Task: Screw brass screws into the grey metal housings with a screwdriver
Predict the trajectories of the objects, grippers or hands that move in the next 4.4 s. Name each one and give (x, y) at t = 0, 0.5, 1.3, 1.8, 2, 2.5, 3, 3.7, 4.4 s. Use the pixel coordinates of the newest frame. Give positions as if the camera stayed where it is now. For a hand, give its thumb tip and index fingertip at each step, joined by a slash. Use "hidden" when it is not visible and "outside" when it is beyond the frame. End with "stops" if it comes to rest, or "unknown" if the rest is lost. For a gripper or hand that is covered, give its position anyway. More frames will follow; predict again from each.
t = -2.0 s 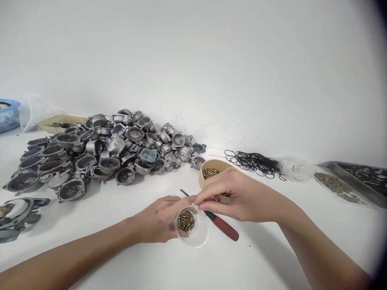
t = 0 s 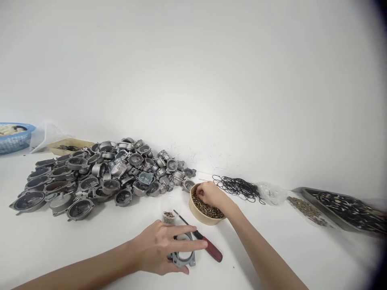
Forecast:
grey metal bowl-shaped housing cover: (80, 209) (80, 209) (80, 209) (80, 209) (80, 209) (80, 209) (86, 204) (121, 233) (188, 237)
brass screw: hidden (197, 190) (208, 217) (241, 201) (237, 200) (200, 234) (203, 228) (207, 229) (201, 226)
left hand: (190, 277)/(205, 246) (187, 282)/(193, 236) (186, 265)/(190, 235) (183, 267)/(193, 236) (185, 267)/(193, 234) (161, 222)/(167, 220) (94, 204)/(95, 191) (122, 237)/(130, 214) (194, 259)/(173, 237)
right hand: (203, 195)/(199, 199) (198, 189)/(197, 192) (210, 217)/(209, 219) (243, 200)/(243, 201) (237, 202)/(238, 201) (203, 234)/(203, 237) (207, 229)/(206, 232) (209, 227)/(210, 232) (204, 224)/(205, 224)

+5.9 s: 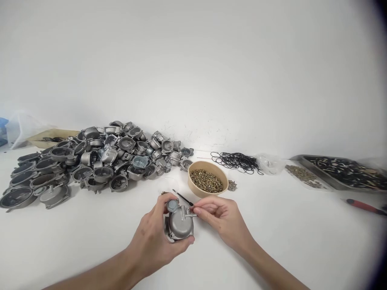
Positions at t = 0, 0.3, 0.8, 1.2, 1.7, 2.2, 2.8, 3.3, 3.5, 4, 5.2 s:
grey carburetor body with white float: (175, 230) (177, 234) (178, 233) (176, 236) (177, 236) (179, 239) (175, 232) (173, 229) (174, 230) (174, 230) (180, 244)
grey metal bowl-shaped housing cover: (181, 222) (183, 224) (183, 225) (183, 228) (183, 229) (184, 230) (180, 222) (178, 219) (178, 219) (178, 218) (186, 233)
red and black screwdriver: (188, 202) (188, 202) (188, 202) (188, 202) (188, 202) (188, 202) (188, 202) (188, 202) (188, 202) (188, 202) (210, 171)
brass screw: (192, 208) (192, 209) (191, 211) (193, 215) (193, 217) hidden hidden hidden hidden hidden hidden
brass screw: hidden hidden hidden hidden hidden hidden (199, 168) (180, 234) (178, 234) (179, 236) (173, 241)
left hand: (187, 235)/(178, 201) (190, 243)/(180, 205) (191, 249)/(183, 207) (188, 256)/(185, 208) (188, 257)/(184, 209) (190, 269)/(190, 214) (186, 247)/(185, 207) (183, 234)/(182, 204) (183, 233)/(182, 204) (178, 233)/(182, 206) (186, 261)/(193, 227)
right hand: (194, 209)/(193, 207) (193, 209)/(193, 209) (193, 212)/(192, 212) (197, 220)/(193, 221) (200, 223)/(194, 226) (200, 171)/(199, 173) (199, 169)/(202, 170) (195, 237)/(184, 250) (195, 236)/(183, 249) (191, 239)/(181, 252) (231, 166)/(217, 160)

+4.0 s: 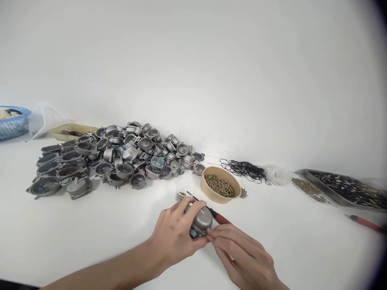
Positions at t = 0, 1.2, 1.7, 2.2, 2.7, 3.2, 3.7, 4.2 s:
grey carburetor body with white float: (197, 229) (205, 242) (208, 240) (208, 241) (210, 240) stops
grey metal bowl-shaped housing cover: (202, 218) (210, 233) (209, 235) (209, 235) (211, 234) stops
red and black screwdriver: (215, 215) (256, 176) (261, 190) (257, 189) (255, 190) (257, 194) (262, 194) (257, 195)
brass screw: (207, 234) (198, 238) (198, 239) (199, 238) (200, 238) stops
left hand: (200, 233)/(205, 207) (211, 259)/(218, 227) (207, 251)/(213, 223) (208, 254)/(214, 224) (211, 254)/(217, 224) (213, 255)/(218, 223) (211, 253)/(218, 223) (211, 251)/(219, 221)
right hand: (219, 237)/(212, 248) (266, 173)/(256, 167) (270, 180)/(262, 189) (264, 178)/(259, 188) (262, 179)/(255, 189) (259, 195)/(257, 187) (265, 197)/(260, 184) (260, 200)/(254, 187)

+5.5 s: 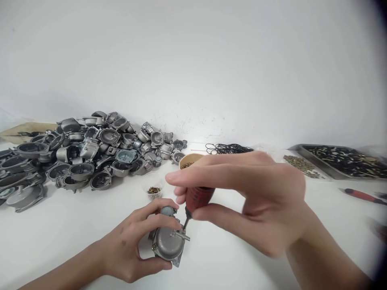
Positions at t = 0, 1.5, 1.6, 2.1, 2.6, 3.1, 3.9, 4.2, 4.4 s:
grey carburetor body with white float: (166, 248) (166, 249) (165, 249) (166, 249) (165, 249) (165, 249) (158, 253) stops
grey metal bowl-shaped housing cover: (169, 241) (169, 242) (169, 241) (169, 241) (168, 241) (168, 242) (160, 242) stops
red and black screwdriver: (196, 199) (193, 200) (192, 201) (192, 197) (192, 200) (193, 198) (180, 234) (175, 247) (172, 241)
left hand: (169, 264)/(179, 226) (168, 266)/(178, 225) (168, 266)/(178, 227) (167, 265)/(176, 226) (168, 266)/(177, 227) (168, 266)/(178, 227) (150, 257)/(173, 228) (166, 268)/(179, 232) (166, 258)/(177, 229)
right hand: (194, 206)/(167, 179) (198, 204)/(173, 185) (199, 200)/(169, 185) (197, 209)/(172, 181) (191, 225)/(169, 186) (194, 206)/(165, 179) (186, 244)/(150, 217) unknown

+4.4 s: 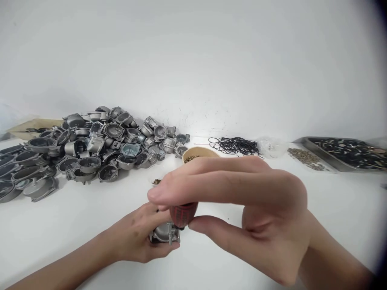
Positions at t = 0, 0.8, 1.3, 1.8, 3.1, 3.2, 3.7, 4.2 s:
grey carburetor body with white float: (164, 237) (160, 237) (158, 237) hidden (163, 234) (164, 232) (165, 221) (164, 227)
grey metal bowl-shaped housing cover: (166, 230) (164, 229) (163, 229) hidden (166, 226) (165, 224) (166, 213) (168, 220)
red and black screwdriver: (183, 214) hidden hidden (180, 234) (168, 235) (168, 230) (173, 200) (191, 193)
right hand: (197, 208)/(151, 194) (194, 247)/(169, 241) (193, 234)/(160, 244) (190, 254)/(146, 230) unknown

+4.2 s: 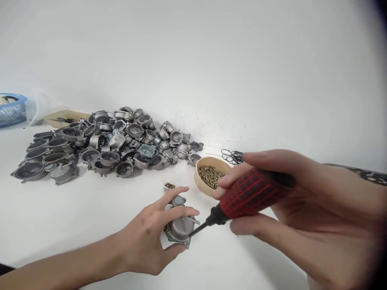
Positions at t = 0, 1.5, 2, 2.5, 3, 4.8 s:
grey carburetor body with white float: (178, 230) (182, 233) (183, 233) (184, 233) (186, 237) hidden
grey metal bowl-shaped housing cover: (182, 224) (186, 227) (187, 227) (187, 227) (189, 231) hidden
red and black screwdriver: (238, 201) (197, 204) (200, 196) (198, 201) (191, 212) (178, 242)
brass screw: (167, 229) (175, 238) (176, 236) (175, 236) hidden hidden
left hand: (181, 245)/(195, 211) (191, 249)/(200, 213) (191, 249)/(198, 213) (191, 249)/(200, 214) (196, 249)/(202, 217) unknown
right hand: (225, 211)/(237, 155) (195, 217)/(197, 168) (197, 207)/(200, 161) (204, 212)/(194, 169) (199, 219)/(177, 191) (190, 252)/(168, 223)

